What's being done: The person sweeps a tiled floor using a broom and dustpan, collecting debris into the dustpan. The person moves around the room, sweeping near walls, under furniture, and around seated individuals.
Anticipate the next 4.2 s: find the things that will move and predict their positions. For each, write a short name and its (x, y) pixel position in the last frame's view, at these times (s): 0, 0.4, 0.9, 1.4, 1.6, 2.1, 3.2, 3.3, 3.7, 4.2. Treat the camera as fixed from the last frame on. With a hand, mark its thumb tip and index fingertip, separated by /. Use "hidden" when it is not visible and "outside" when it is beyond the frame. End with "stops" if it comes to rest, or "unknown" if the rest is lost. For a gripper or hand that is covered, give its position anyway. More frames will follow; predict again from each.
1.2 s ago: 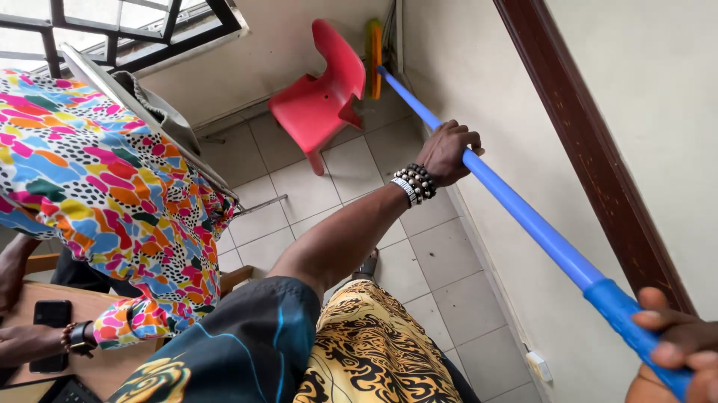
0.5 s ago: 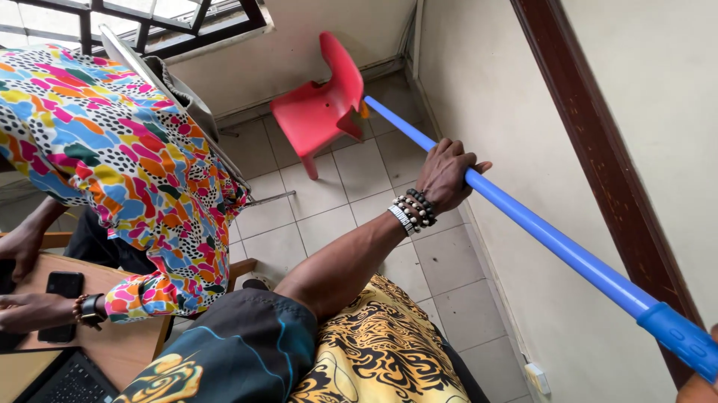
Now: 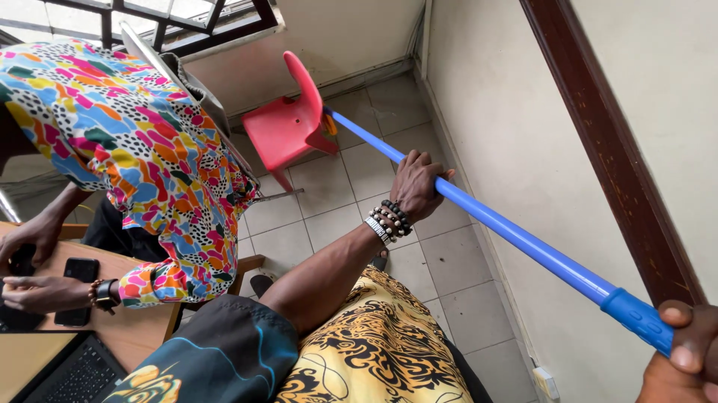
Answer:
blue-handled broom with orange head: (442, 186) (423, 190) (423, 145) (412, 152) (457, 163) (441, 146) (469, 109) (464, 118) (479, 179) (467, 199)
small red plastic chair: (288, 123) (270, 131) (262, 133) stops
left hand: (456, 174)/(436, 191) (433, 176)/(418, 189) (416, 154)/(419, 151) (408, 168)/(410, 164) (467, 174)/(455, 177) (437, 152)/(433, 154) (458, 130)/(457, 132) (448, 137)/(451, 136) (469, 188)/(467, 193) (461, 197)/(461, 198)
right hand: (691, 337)/(689, 351) outside/(715, 343) (650, 178)/(612, 199) (556, 168)/(538, 182) (633, 225)/(610, 231) (650, 193)/(634, 204) (604, 165)/(595, 164) (572, 149)/(558, 158) (598, 280)/(579, 274) unknown

